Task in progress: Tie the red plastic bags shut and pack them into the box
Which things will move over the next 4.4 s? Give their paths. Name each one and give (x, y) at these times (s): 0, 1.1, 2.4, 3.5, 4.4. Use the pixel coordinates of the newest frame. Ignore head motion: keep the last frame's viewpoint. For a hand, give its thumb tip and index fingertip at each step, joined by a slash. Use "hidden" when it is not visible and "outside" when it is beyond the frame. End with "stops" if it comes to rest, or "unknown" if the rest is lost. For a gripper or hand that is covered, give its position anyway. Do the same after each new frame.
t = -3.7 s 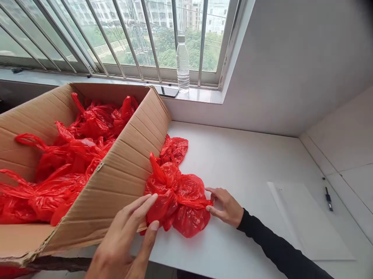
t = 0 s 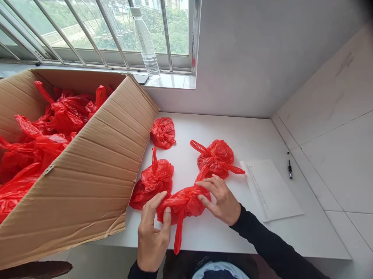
red plastic bag with long handles: (184, 204) (194, 199) (201, 213) stops
left hand: (170, 210)/(166, 193) (185, 214)/(188, 206) (204, 217)/(202, 206) (193, 196)/(193, 187) (195, 201)/(193, 188)
right hand: (203, 195)/(197, 186) (205, 195)/(198, 190) (217, 193)/(211, 195) (207, 191)/(203, 185) (204, 189)/(202, 190)

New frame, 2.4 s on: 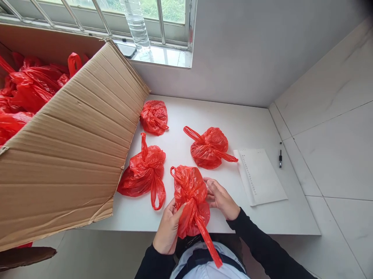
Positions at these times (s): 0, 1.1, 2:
left hand: (193, 204)/(192, 194) (182, 184)/(183, 175) (184, 189)/(183, 176)
right hand: (207, 181)/(202, 182) (197, 179)/(193, 173) (195, 177)/(192, 178)

